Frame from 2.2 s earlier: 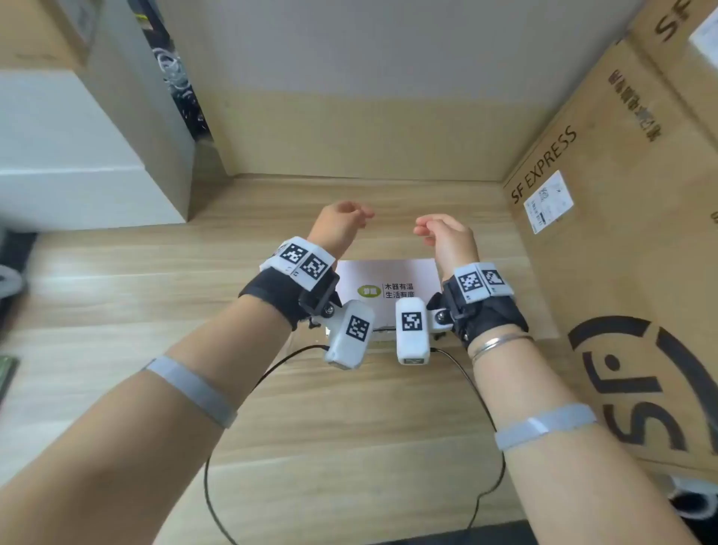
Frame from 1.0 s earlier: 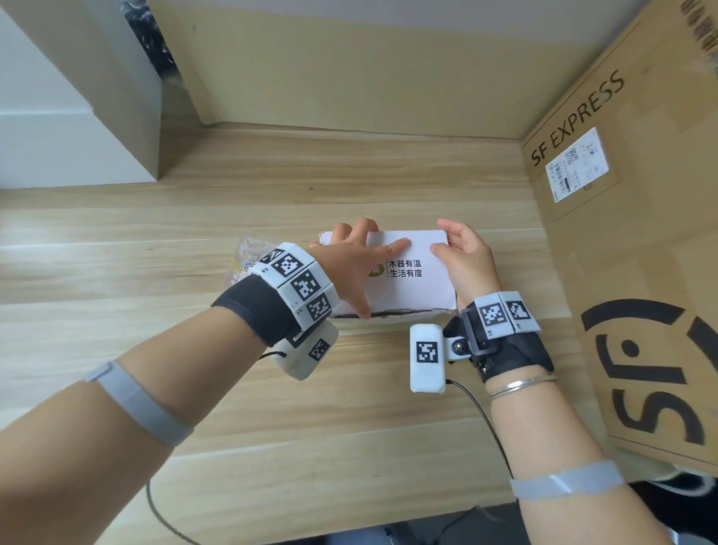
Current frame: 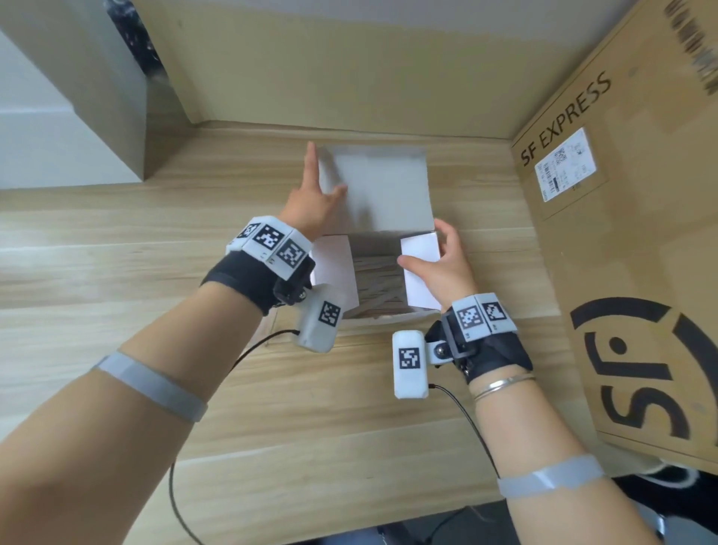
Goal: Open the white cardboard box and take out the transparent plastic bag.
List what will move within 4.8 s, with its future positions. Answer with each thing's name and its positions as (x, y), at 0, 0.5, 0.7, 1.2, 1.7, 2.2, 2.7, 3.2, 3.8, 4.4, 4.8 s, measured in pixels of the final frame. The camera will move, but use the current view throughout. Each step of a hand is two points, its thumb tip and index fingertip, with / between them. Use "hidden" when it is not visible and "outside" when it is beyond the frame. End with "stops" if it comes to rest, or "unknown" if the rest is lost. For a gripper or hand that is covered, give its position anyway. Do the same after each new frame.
transparent plastic container: (235, 265) (235, 265) (235, 265) (235, 265) (235, 265) (235, 265) (235, 265) (235, 265) (209, 254) (225, 241) (225, 241)
left hand: (343, 185)/(309, 142) (356, 235)/(353, 200) (345, 230)/(358, 207) (313, 226)/(325, 207) (316, 236)/(296, 216) (336, 246)/(329, 221) (261, 223)/(252, 203) (230, 217)/(228, 209) (197, 196)/(206, 196) (269, 184)/(282, 175) (338, 215)/(338, 195)
right hand: (394, 260)/(427, 222) (407, 261)/(437, 214) (401, 271)/(434, 211) (464, 251)/(475, 214) (438, 246)/(466, 221) (453, 261)/(449, 238) (295, 232)/(286, 219) (263, 248)/(284, 222) (250, 262)/(266, 212) (331, 246)/(318, 234) (367, 241)/(357, 234)

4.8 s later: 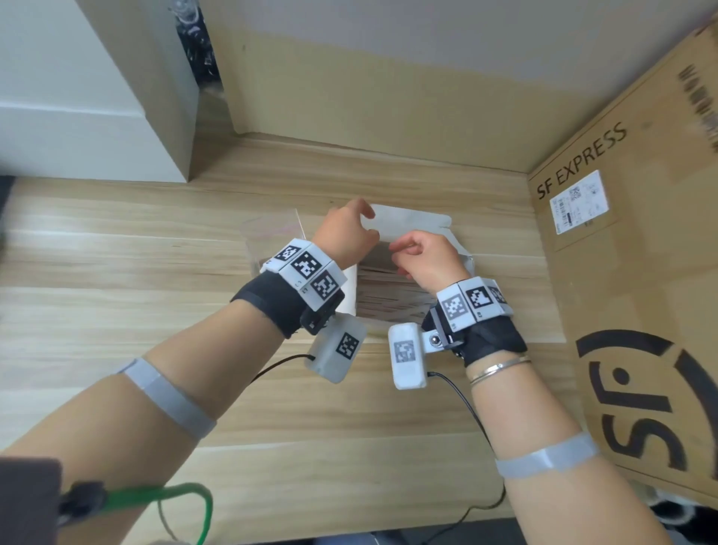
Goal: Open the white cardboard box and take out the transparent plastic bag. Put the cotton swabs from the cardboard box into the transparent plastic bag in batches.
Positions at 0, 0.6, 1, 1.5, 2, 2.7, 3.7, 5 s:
white cardboard box: (406, 279) (414, 278) (422, 272) (418, 275) (418, 276) (415, 277) (405, 271) (379, 262)
bundle of paper-wrapped swabs: hidden hidden hidden hidden hidden (373, 300) (402, 266) (401, 234)
left hand: (371, 229)/(371, 211) (357, 254)/(355, 253) (368, 247)/(381, 242) (361, 250)/(380, 230) (362, 249)/(380, 231) (357, 249)/(373, 241) (351, 250)/(350, 216) (318, 199)/(336, 180)
right hand: (394, 255)/(386, 248) (394, 270)/(385, 269) (389, 283)/(388, 268) (393, 290)/(389, 284) (389, 298)/(385, 291) (388, 310)/(386, 305) (385, 273)/(391, 273) (388, 213)/(386, 231)

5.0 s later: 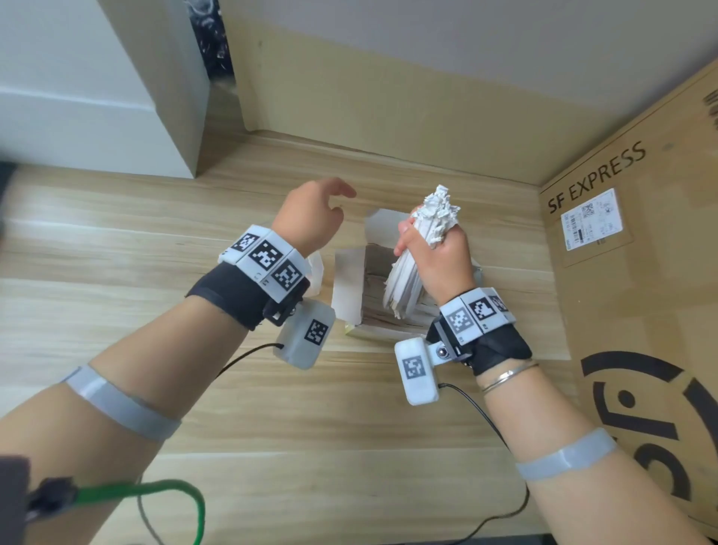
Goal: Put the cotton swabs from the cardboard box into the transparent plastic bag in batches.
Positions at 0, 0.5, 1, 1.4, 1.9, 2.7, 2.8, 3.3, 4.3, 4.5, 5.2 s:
white cardboard box: (409, 288) (409, 288) (409, 288) (409, 288) (409, 288) (420, 296) (421, 296) (434, 294) (436, 301) (434, 302) (429, 301)
transparent plastic container: (312, 273) (279, 260) (265, 263) (267, 263) (291, 276) stops
bundle of paper-wrapped swabs: (420, 249) (354, 182) (306, 199) (299, 242) (305, 262) stops
left hand: (333, 206)/(352, 187) (308, 212)/(302, 216) (300, 219)/(299, 225) (299, 216)/(301, 226) (315, 212)/(324, 212) (382, 262)/(377, 216) (382, 261)/(378, 213) (371, 262)/(371, 211) (371, 268)/(395, 241) (368, 271)/(391, 247) (364, 272)/(386, 244)
right hand: (404, 225)/(401, 243) (354, 155)/(348, 166) (319, 172)/(306, 182) (287, 243)/(300, 217) (347, 221)/(340, 223) (404, 264)/(400, 265) (405, 268)/(399, 268) (400, 288)/(391, 283) (390, 326)/(390, 308) (390, 331)/(391, 318) (389, 337)/(391, 330)

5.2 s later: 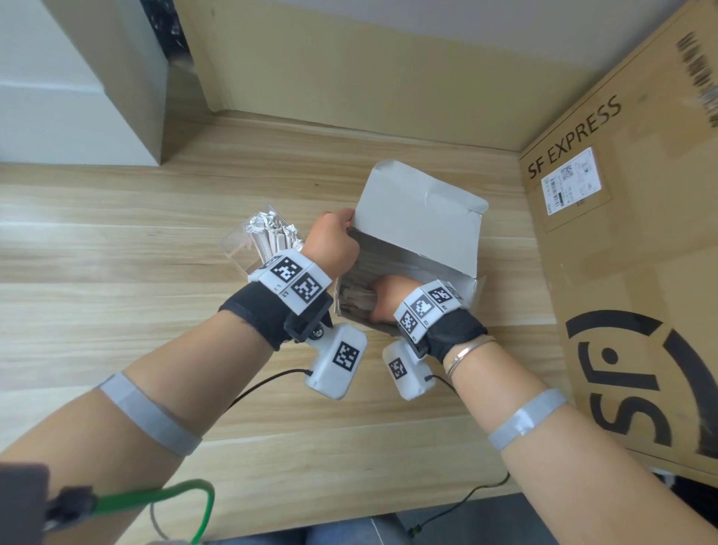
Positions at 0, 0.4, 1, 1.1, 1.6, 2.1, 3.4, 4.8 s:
white cardboard box: (407, 273) (406, 268) (397, 268) (382, 264) stops
transparent plastic container: (246, 249) (246, 249) (246, 249) (246, 249) (246, 249) (230, 265) (241, 261) hidden
bundle of wrapped and bare wooden swabs: (359, 298) (363, 297) (396, 256) (396, 250) (378, 210) (312, 167) (273, 231) hidden
left hand: (340, 248)/(362, 219) (341, 244)/(353, 201) (343, 243)/(360, 201) (344, 239)/(363, 202) (305, 209)/(329, 173) (268, 213)/(275, 207) (265, 214)/(276, 207) (334, 203)/(347, 189)
right hand: (372, 314)/(375, 307) (372, 313)/(376, 307) (375, 238)/(378, 257) (380, 228)/(380, 248) (366, 180)/(356, 212) (305, 116)/(299, 121) (245, 234)/(260, 229) (345, 217)/(353, 239)

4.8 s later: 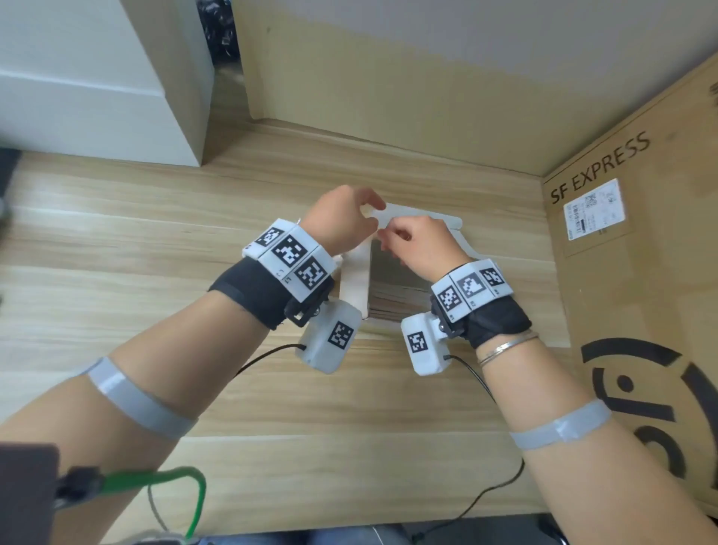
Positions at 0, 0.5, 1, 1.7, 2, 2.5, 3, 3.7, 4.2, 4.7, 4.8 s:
white cardboard box: (409, 275) (424, 282) (437, 278) (452, 273) (451, 276) (451, 280) (444, 282) (418, 274) stops
transparent plastic container: hidden (313, 261) (313, 261) (313, 261) (313, 261) (313, 261) (313, 261) (313, 261) (313, 261) (299, 269) (298, 268)
bundle of paper-wrapped swabs: hidden hidden hidden hidden hidden (384, 294) (404, 281) (429, 251) (396, 199) (354, 192) (350, 201)
left hand: (371, 216)/(382, 202) (391, 255)/(392, 211) (373, 252)/(400, 200) (376, 247)/(404, 193) (377, 251)/(405, 195) (375, 254)/(401, 197) (378, 253)/(390, 206) (370, 243)/(396, 216) (345, 253)/(338, 211) (293, 226)/(312, 215) (301, 227)/(311, 216)
right hand: (378, 229)/(385, 251) (410, 256)/(406, 275) (396, 282)/(394, 275) (407, 295)/(405, 281) (405, 295)/(404, 287) (393, 306)/(398, 294) (401, 298)/(401, 296) (406, 224)/(407, 240) (373, 162)/(373, 189) (337, 144)/(314, 163) (331, 156)/(315, 182)

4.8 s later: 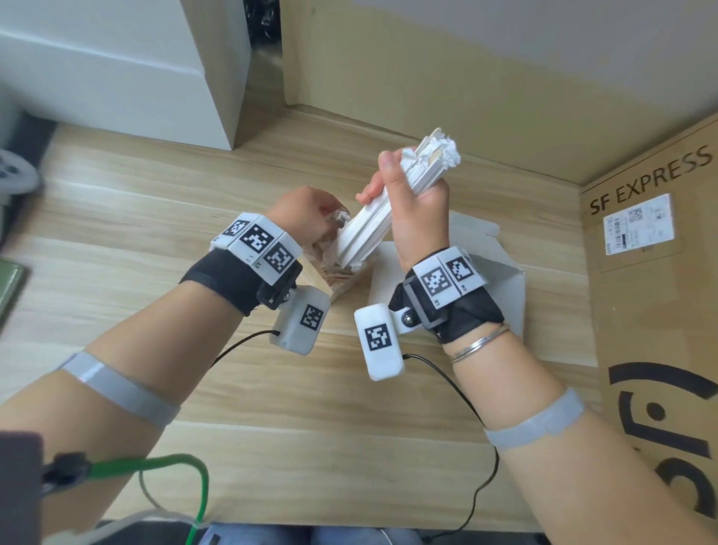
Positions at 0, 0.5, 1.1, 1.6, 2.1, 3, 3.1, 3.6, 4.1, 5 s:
white cardboard box: (460, 283) (460, 283) (460, 283) (460, 283) (460, 283) (472, 292) (474, 292) (504, 287) (508, 293) (503, 293)
transparent plastic container: (337, 267) (337, 266) (329, 269) (330, 268) (342, 267) (328, 252) stops
bundle of paper-wrapped swabs: (395, 201) (363, 227) (355, 242) (354, 251) hidden hidden hidden hidden hidden hidden
left hand: (335, 222)/(345, 211) (343, 215)/(347, 213) (345, 222)/(353, 213) (352, 217)/(349, 214) (349, 221)/(360, 208) (425, 257)/(428, 215) (422, 260)/(427, 207) (417, 250)/(450, 198) (421, 256)/(455, 203) (415, 258)/(445, 204)
right hand: (379, 152)/(362, 179) (327, 238)/(351, 223) (338, 259)/(345, 242) (340, 255)/(341, 243) (351, 243)/(357, 243) (447, 262)/(446, 269) (448, 266)/(445, 271) (434, 290)/(430, 294) (430, 298)/(430, 294) (427, 306)/(428, 297)

